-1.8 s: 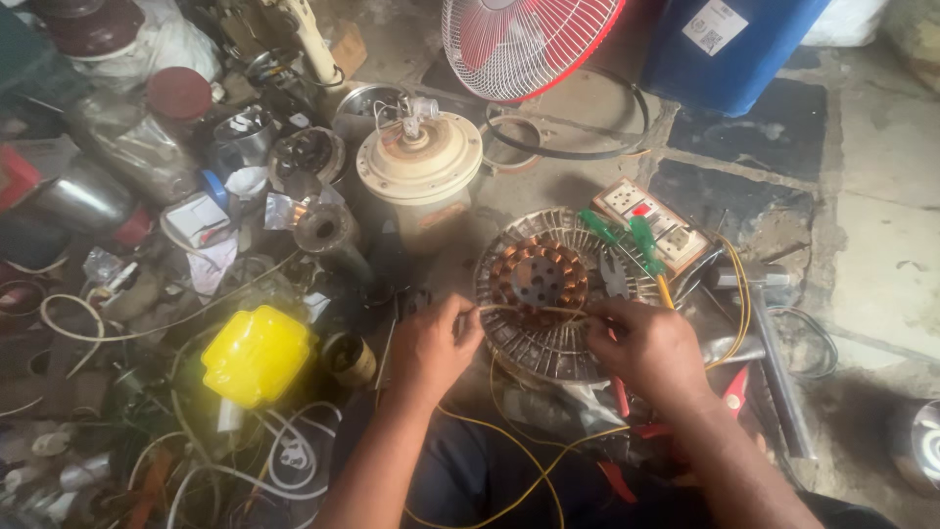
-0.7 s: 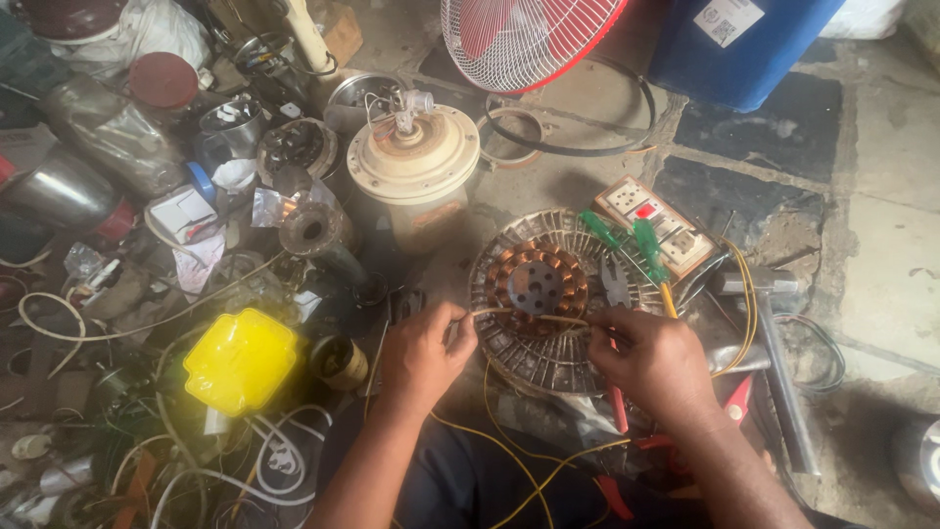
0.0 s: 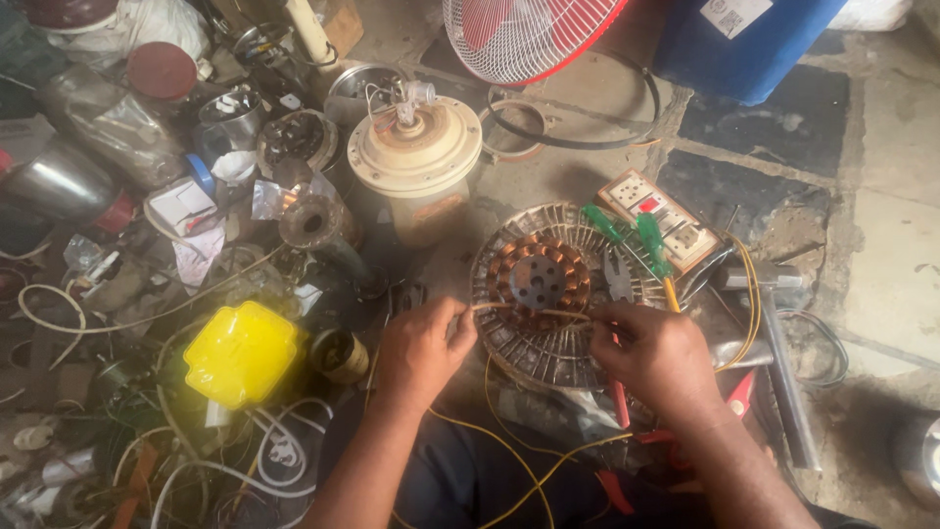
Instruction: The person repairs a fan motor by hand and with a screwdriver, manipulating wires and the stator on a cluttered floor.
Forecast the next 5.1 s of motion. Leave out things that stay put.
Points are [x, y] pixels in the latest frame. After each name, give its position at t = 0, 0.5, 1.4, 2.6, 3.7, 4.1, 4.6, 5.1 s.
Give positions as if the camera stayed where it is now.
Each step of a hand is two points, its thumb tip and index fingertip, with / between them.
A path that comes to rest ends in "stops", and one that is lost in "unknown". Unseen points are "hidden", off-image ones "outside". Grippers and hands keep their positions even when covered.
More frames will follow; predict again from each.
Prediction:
yellow test lead wire with probe tip: [474, 307] [463, 329] [474, 326] [472, 326] [445, 317] [477, 351] [416, 302] [418, 291]
yellow test lead wire with probe tip: [580, 316] [584, 315] [585, 315] [570, 310] [587, 292] [489, 368] [420, 295] [422, 286]
large green-handled screwdriver with yellow shaft: [660, 269] [660, 269] [660, 269] [660, 269] [660, 269] [660, 269] [667, 279] [760, 236]
left hand: [468, 313]/[457, 314] [454, 336]/[445, 332] [468, 332]/[458, 327] [465, 331]/[455, 327] [432, 342]/[426, 342] [462, 377]/[488, 372] [411, 317]/[425, 325] [411, 309]/[426, 315]
right hand: [600, 329]/[600, 310] [602, 328]/[601, 309] [605, 328]/[603, 307] [585, 324]/[583, 307] [613, 322]/[605, 294] [509, 407]/[517, 385] [669, 326]/[693, 311] [702, 275]/[685, 277]

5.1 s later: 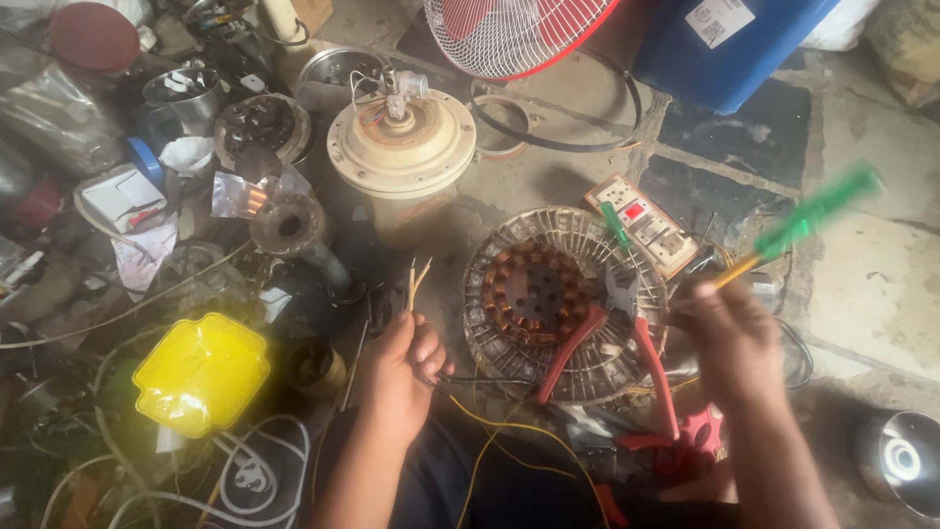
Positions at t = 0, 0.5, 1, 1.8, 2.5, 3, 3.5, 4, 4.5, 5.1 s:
yellow test lead wire with probe tip: [411, 297] [413, 296] [413, 293] [414, 296] [413, 296] [414, 297] [414, 297] [413, 301] [425, 312] [484, 345]
yellow test lead wire with probe tip: [416, 291] [418, 289] [417, 285] [418, 288] [417, 287] [417, 289] [418, 289] [417, 294] [431, 304] [484, 367]
large green-handled screwdriver with yellow shaft: [767, 251] [604, 296] [589, 324] [591, 322] [586, 325] [585, 329] [585, 328] [657, 257] [597, 271] [597, 271]
left hand: [404, 316]/[420, 322] [405, 314]/[423, 323] [402, 310]/[422, 320] [404, 311]/[423, 321] [404, 313]/[424, 321] [403, 313]/[422, 323] [405, 315]/[424, 324] [406, 319]/[421, 328] [417, 339]/[421, 333] [480, 367]/[487, 368]
right hand: [704, 285]/[685, 286] [529, 307]/[541, 306] [523, 317]/[529, 307] [518, 315]/[527, 308] [516, 316]/[524, 306] [517, 316]/[523, 307] [518, 316]/[524, 307] [575, 282]/[586, 262] [615, 320]/[634, 286] [494, 442]/[493, 416]

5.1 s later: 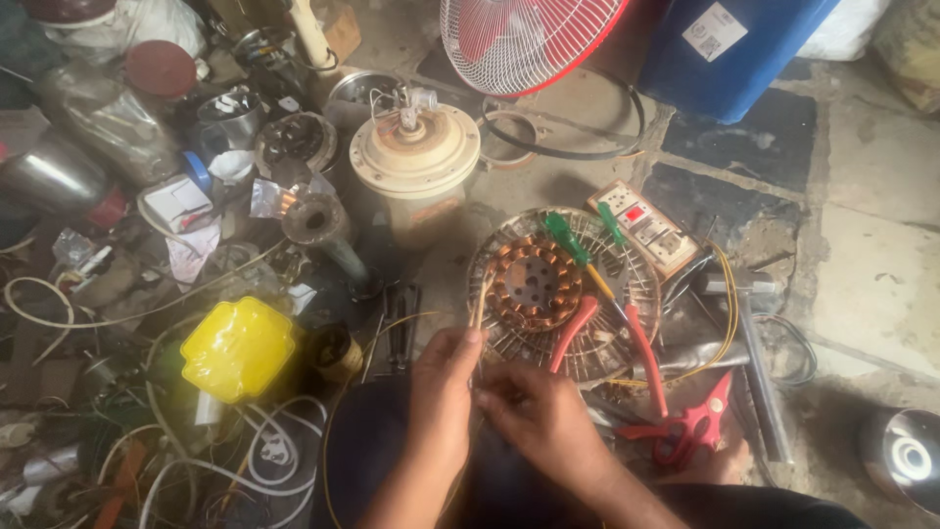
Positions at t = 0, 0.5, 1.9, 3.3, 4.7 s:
yellow test lead wire with probe tip: [477, 316] [457, 284] [473, 289] stops
yellow test lead wire with probe tip: [477, 335] [551, 382] [533, 373] stops
left hand: [473, 335]/[480, 337] [444, 299]/[445, 289] [461, 300]/[460, 290] stops
right hand: [483, 399]/[485, 379] [571, 403]/[567, 392] [550, 407]/[550, 392] stops

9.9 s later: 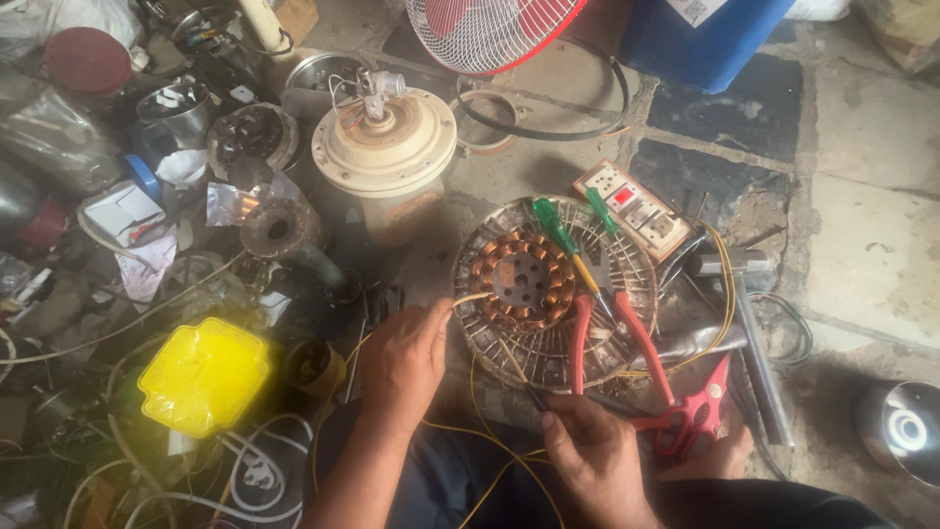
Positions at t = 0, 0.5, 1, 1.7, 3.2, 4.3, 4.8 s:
yellow test lead wire with probe tip: [527, 386] [527, 386] [526, 387] [525, 385] [574, 332] stops
right hand: [548, 421]/[551, 406] [547, 421]/[550, 408] [546, 422]/[550, 408] [546, 423]/[550, 408] [595, 368]/[592, 362] stops

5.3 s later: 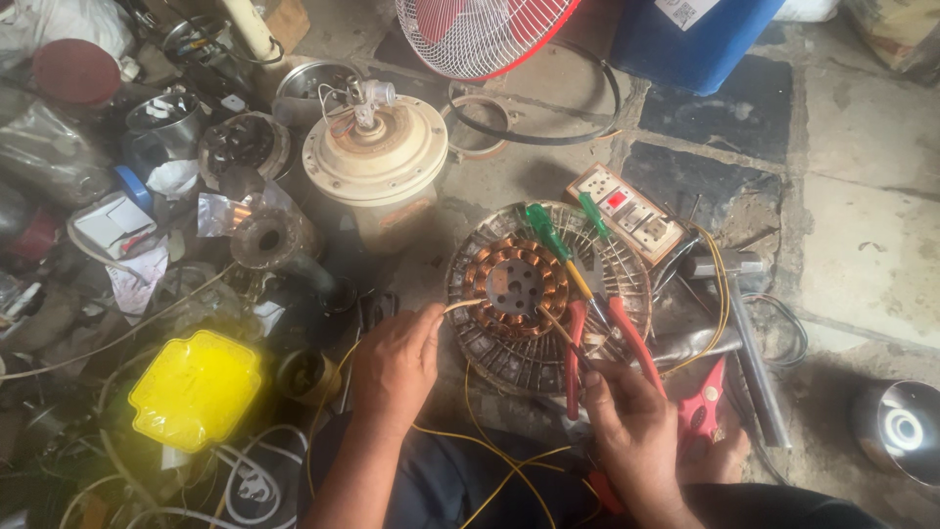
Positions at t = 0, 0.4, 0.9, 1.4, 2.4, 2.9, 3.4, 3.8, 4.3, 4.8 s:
yellow test lead wire with probe tip: [449, 307] [453, 307] [455, 308] [449, 293] [470, 266] [458, 270] [446, 275] stops
left hand: [437, 320]/[437, 308] [438, 323]/[438, 308] [435, 329]/[440, 311] [436, 314]/[437, 295] [454, 286]/[457, 263] [443, 286]/[445, 269] [435, 289]/[434, 278] stops

